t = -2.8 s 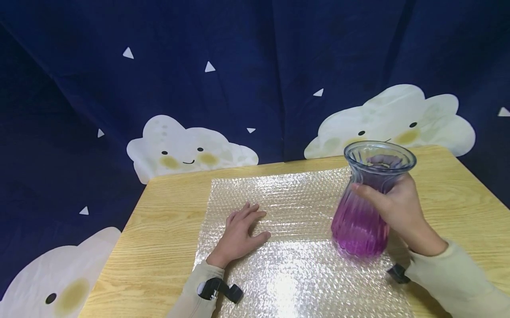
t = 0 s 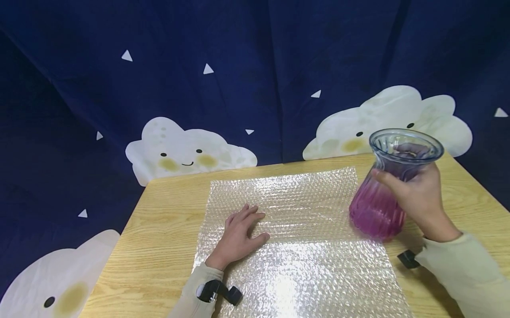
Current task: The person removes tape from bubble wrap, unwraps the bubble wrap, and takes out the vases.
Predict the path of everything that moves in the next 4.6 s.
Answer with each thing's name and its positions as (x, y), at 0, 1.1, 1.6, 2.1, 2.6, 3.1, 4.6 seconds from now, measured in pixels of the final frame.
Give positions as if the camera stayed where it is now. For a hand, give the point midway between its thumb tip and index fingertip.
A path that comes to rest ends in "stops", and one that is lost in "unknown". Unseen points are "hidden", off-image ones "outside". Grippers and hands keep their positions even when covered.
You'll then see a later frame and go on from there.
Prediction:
purple and blue glass vase: (389, 186) (397, 182) (402, 180) (406, 178) (411, 177) (415, 175) (422, 174)
right hand: (386, 159) (397, 153) (402, 152) (407, 152) (413, 150) (419, 149) (423, 150)

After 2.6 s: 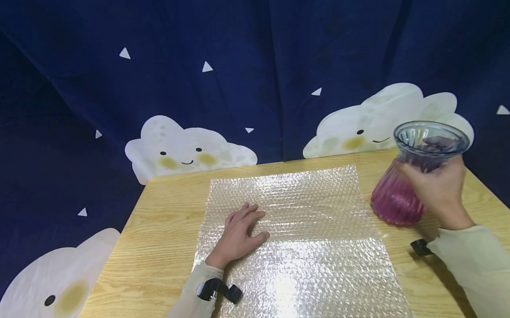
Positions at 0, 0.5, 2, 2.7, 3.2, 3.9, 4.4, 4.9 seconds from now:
purple and blue glass vase: (412, 175) (416, 173) (423, 172) stops

